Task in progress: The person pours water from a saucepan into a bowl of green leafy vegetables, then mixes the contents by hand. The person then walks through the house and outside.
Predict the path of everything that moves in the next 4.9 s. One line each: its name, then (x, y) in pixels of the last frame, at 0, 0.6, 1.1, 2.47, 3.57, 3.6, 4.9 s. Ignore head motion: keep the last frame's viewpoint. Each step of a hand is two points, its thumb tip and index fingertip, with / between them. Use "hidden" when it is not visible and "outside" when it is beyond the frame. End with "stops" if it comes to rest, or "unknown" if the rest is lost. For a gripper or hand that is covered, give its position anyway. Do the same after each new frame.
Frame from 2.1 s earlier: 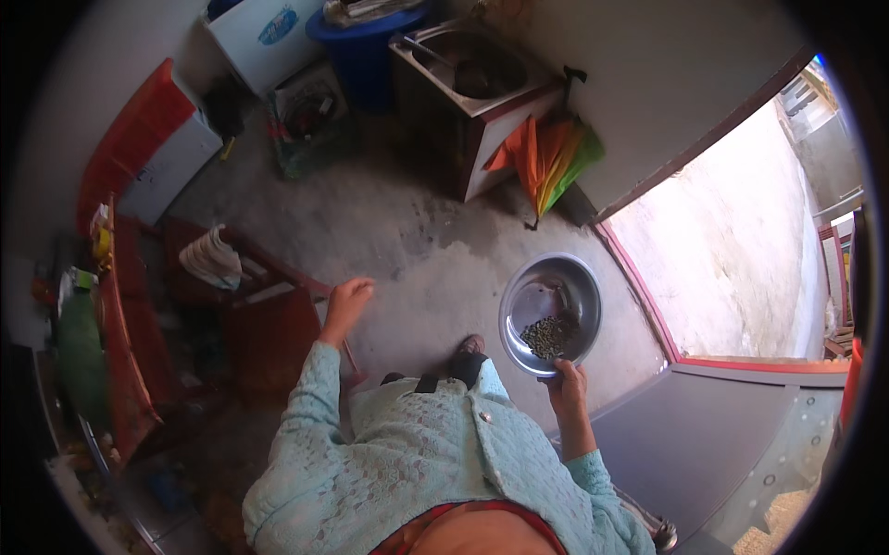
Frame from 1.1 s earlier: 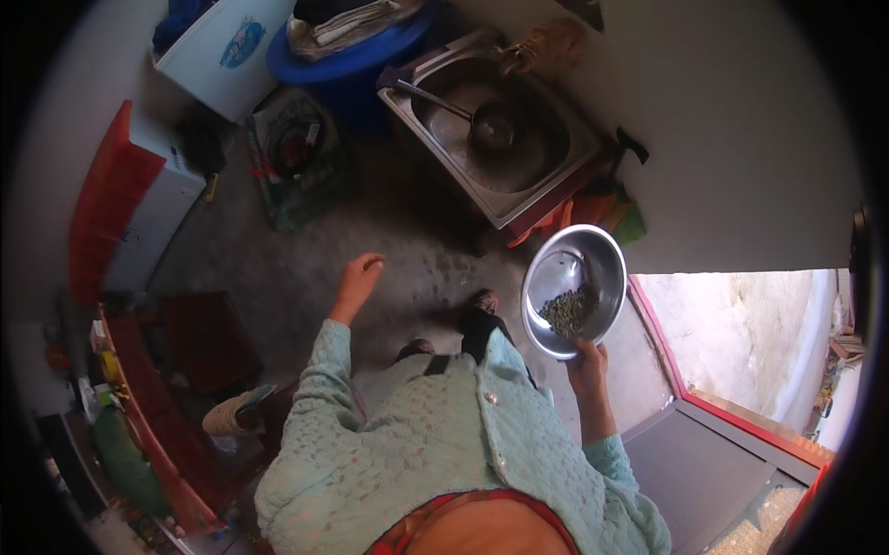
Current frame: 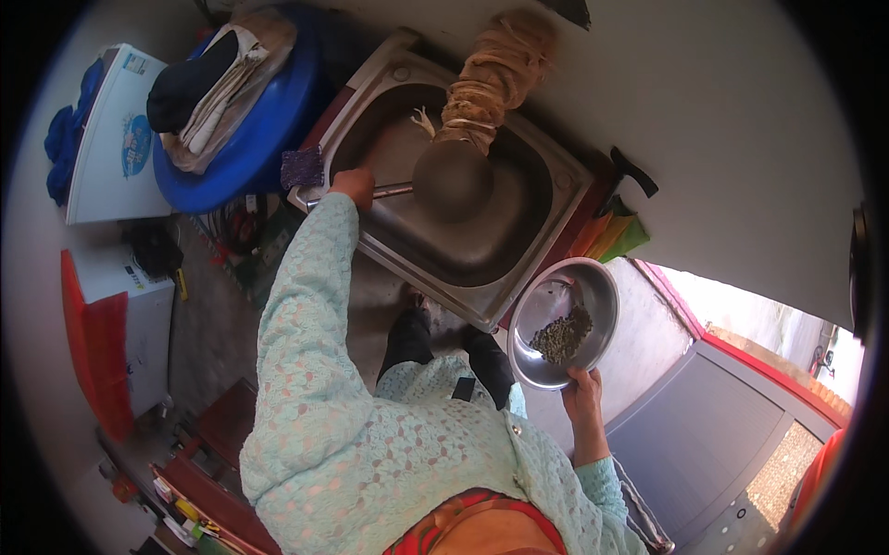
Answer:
steel bowl of green leaves: (564, 323) (560, 307) (542, 302) (514, 291) (500, 284) stops
long-handled steel saucepan: (450, 182) (448, 191) (433, 252) (463, 258) (451, 253) (450, 253) (429, 253)
left hand: (362, 195)/(363, 188) (371, 266)/(364, 258) (353, 341)/(344, 347) (391, 371)/(374, 361) (387, 372)/(367, 361) (387, 373)/(367, 361) (382, 379)/(371, 370)
right hand: (572, 369)/(572, 353) (570, 355)/(563, 346) (559, 345)/(553, 337) (533, 330)/(524, 320) (524, 323)/(514, 313) stops

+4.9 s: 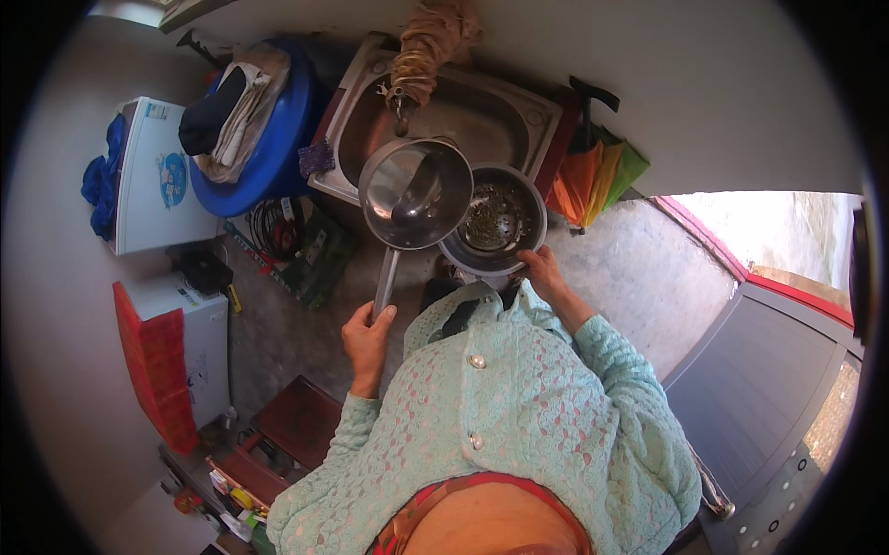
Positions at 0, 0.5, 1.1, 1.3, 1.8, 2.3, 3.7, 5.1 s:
steel bowl of green leaves: (493, 221) (501, 224) (530, 220) (533, 223) (542, 230) (565, 236) (581, 245) (628, 353)
long-handled steel saucepan: (415, 194) (374, 211) (377, 189) (392, 188) (419, 179) (430, 161) (438, 144) (579, 223)
left hand: (390, 309)/(382, 305) (373, 320)/(375, 332) (381, 290)/(382, 301) (389, 288)/(388, 298) (407, 275)/(406, 285) (424, 242)/(421, 255) (424, 233)/(425, 236) (494, 305)/(495, 289)
right hand: (521, 252)/(512, 250) (533, 255)/(527, 250) (556, 262)/(551, 256) (558, 266)/(551, 260) (568, 277)/(556, 272) (585, 284)/(579, 278) (597, 295)/(592, 289) (612, 397)/(611, 387)

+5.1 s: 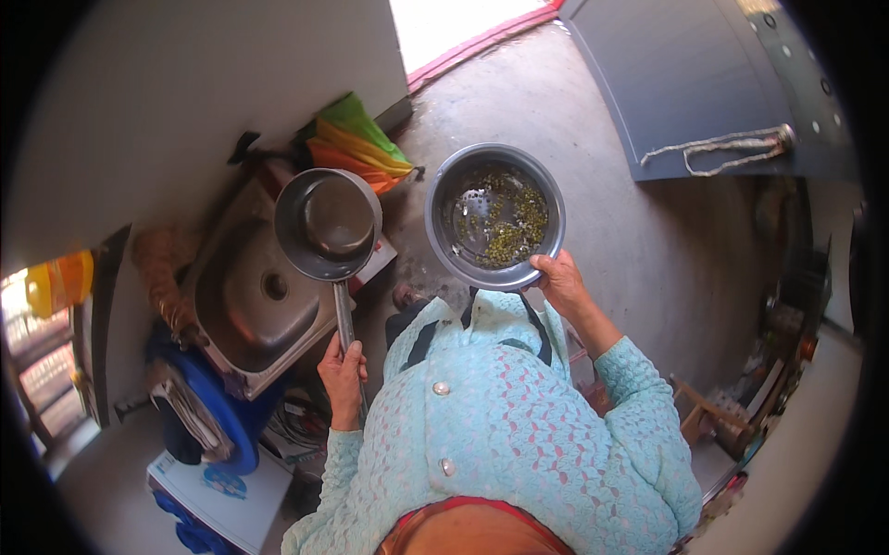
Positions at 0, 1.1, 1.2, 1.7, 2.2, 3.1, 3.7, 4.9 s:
steel bowl of green leaves: (495, 216) (622, 204) (627, 208) (655, 220) (713, 267) (743, 337) (747, 374) (771, 389)
long-handled steel saucepan: (328, 226) (504, 126) (517, 120) (574, 117) (642, 147) (746, 251) (763, 290) (786, 329)
left hand: (359, 344)/(355, 331) (480, 228)/(476, 216) (486, 212)/(482, 201) (522, 184)/(518, 178) (583, 175)/(578, 172) (716, 251)/(709, 250) (749, 278)/(745, 278) (781, 320)/(779, 319)
right hand: (536, 257)/(527, 251) (642, 247)/(632, 242) (646, 251)/(636, 246) (660, 263)/(654, 258) (707, 299)/(707, 296) (734, 361)/(732, 355) (740, 389)/(738, 386) (766, 396)/(765, 393)

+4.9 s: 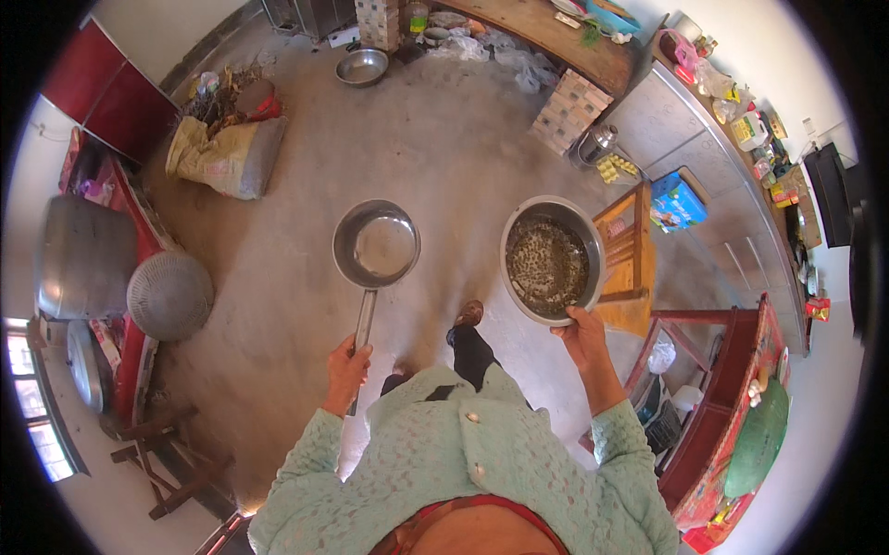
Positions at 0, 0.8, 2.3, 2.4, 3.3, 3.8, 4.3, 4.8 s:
steel bowl of green leaves: (553, 261) (556, 104) (537, 18) (536, 21) (527, 19) stops
long-handled steel saucepan: (376, 246) (427, 85) outside stops
left hand: (368, 347)/(369, 347) (406, 149)/(406, 154) (462, 12)/(461, 16) (461, 12)/(461, 15) (462, 11)/(455, 6) (464, 3)/outside (506, 20)/(500, 22) (510, 22)/(509, 25)
right hand: (572, 307)/(565, 294) (573, 142)/(568, 139) (551, 38)/(549, 39) (547, 39)/(544, 40) (535, 34)/(533, 36) (543, 37)/(548, 39) (529, 32)/(526, 13) (524, 25)/(521, 19)

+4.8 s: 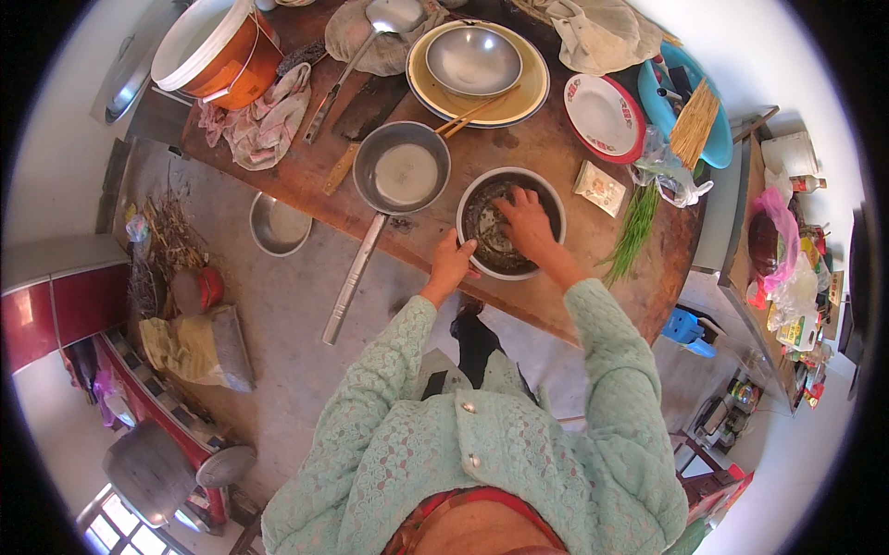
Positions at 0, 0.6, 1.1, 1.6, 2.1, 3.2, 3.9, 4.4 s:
right hand: (506, 227)/(500, 206) (493, 236)/(482, 219) (511, 252)/(500, 230) (513, 244)/(496, 225) (493, 225)/(493, 199) (500, 257)/(492, 237) (510, 227)/(499, 218) (518, 231)/(505, 207)

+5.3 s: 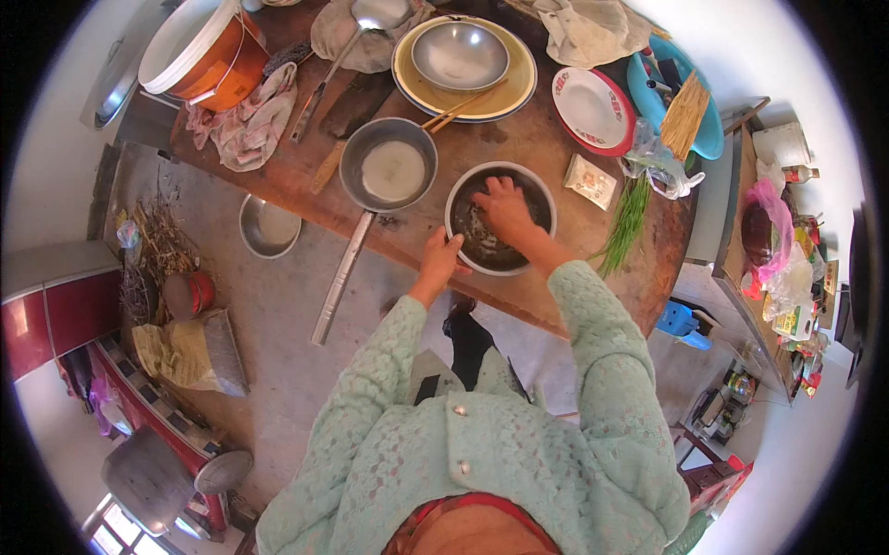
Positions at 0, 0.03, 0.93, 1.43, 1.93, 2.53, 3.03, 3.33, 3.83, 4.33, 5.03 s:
left hand: (460, 235)/(463, 235) (460, 236)/(463, 235) (460, 236)/(463, 235) (461, 237)/(463, 236) (461, 237)/(463, 236) (460, 236)/(462, 235) (459, 236)/(460, 239) (454, 253)/(451, 259) (408, 315)/(408, 318) (362, 327)/(364, 327) (290, 256)/(293, 257)
right hand: (487, 211)/(479, 200) (483, 219)/(474, 206) (489, 233)/(478, 223) (503, 229)/(494, 210) (503, 228)/(496, 223) (493, 257)/(485, 225) (480, 242)/(474, 233) (523, 229)/(515, 219) (554, 212)/(548, 202) (547, 244)/(546, 222) (529, 324)/(524, 315)

